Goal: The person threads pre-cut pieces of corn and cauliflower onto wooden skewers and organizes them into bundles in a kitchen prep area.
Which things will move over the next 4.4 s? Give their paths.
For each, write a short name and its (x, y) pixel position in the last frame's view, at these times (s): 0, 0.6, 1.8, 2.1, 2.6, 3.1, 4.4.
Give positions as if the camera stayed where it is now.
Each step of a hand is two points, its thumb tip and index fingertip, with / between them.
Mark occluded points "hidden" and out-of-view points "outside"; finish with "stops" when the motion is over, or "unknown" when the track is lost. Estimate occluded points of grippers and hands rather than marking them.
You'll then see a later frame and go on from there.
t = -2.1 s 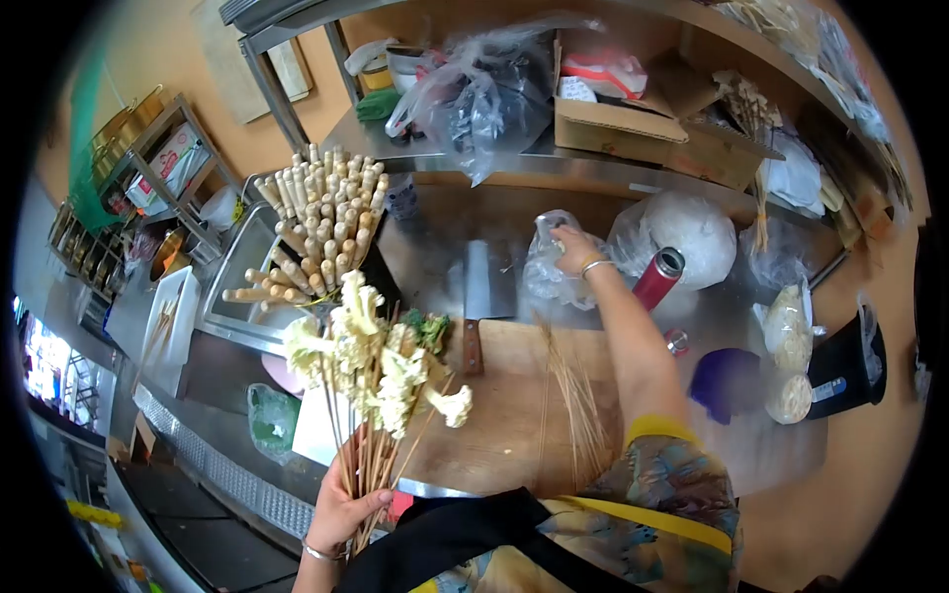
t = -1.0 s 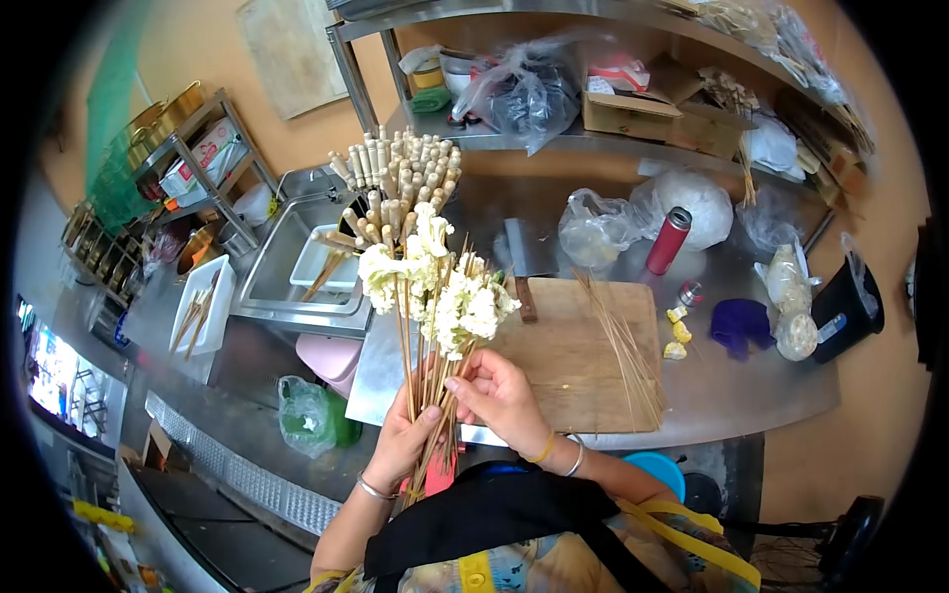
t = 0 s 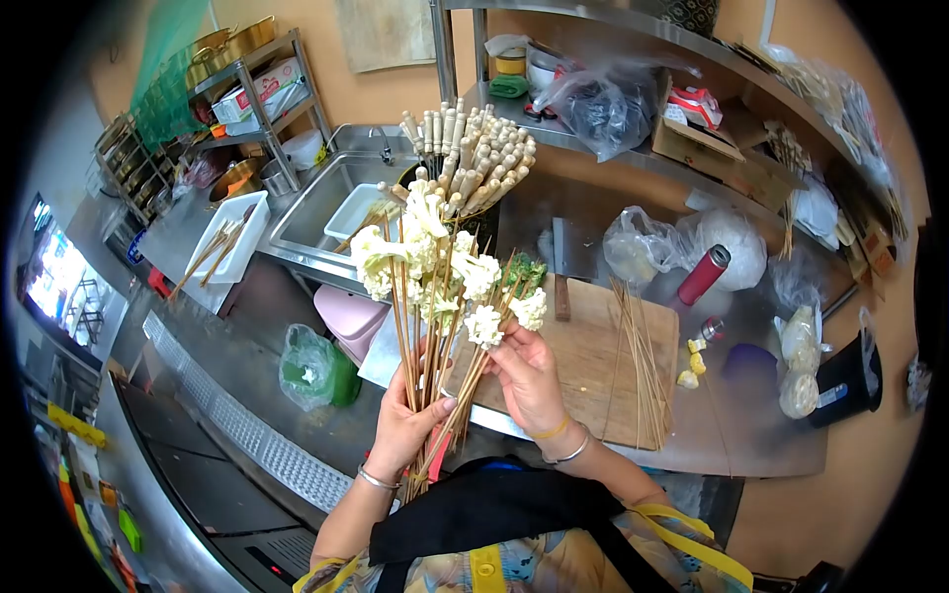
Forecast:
bundle of cauliflower skewers: (430, 311) (446, 307) (479, 326) (498, 317) (525, 309) (559, 278) (539, 287)
cauliflower floret: (485, 326) (528, 331) (549, 332) (562, 327) (611, 324) (625, 266) (661, 210)
single wooden skewer: (463, 396) (480, 389) (516, 386) (532, 384) (559, 384) (590, 332) (564, 351)
left hand: (457, 402)/(427, 346) (468, 402)/(443, 345) (487, 425)/(482, 357) (506, 439)/(491, 358) (534, 427)/(518, 355) (582, 363)/(551, 323) (548, 386)/(531, 338)
right hand: (493, 345)/(488, 329) (518, 348)/(513, 313) (578, 336)/(568, 325) (593, 335)/(580, 316) (635, 332)/(610, 304) (648, 277)/(625, 257) (669, 214)/(667, 203)

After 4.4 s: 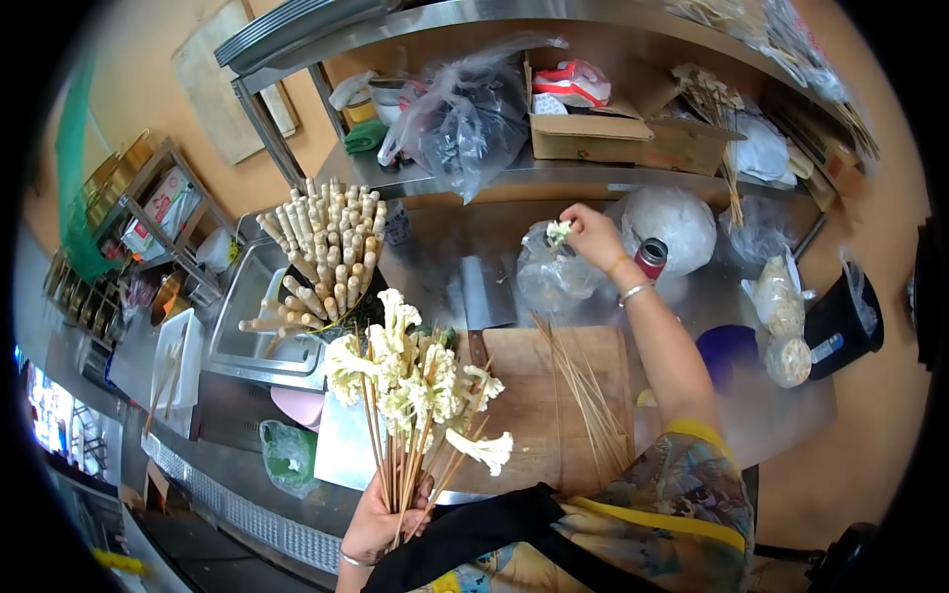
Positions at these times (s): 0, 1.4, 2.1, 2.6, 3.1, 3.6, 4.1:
bundle of cauliflower skewers: (403, 408) (360, 435) (372, 459) (371, 455) (303, 435) (277, 452) (280, 460)
single wooden skewer: (448, 470) (392, 502) (391, 519) (544, 508) (581, 418) hidden hidden
left hand: (429, 518)/(413, 460) (385, 515)/(361, 467) (381, 532)/(387, 506) (388, 530)/(381, 492) (340, 514)/(333, 462) (333, 504)/(320, 469) (335, 511)/(325, 486)
right hand: (570, 234)/(565, 221) (398, 490)/(404, 489) (390, 517)/(386, 523) (701, 451)/(657, 462) (565, 345)/(574, 346) (338, 503)/(348, 492) (327, 489)/(339, 487)

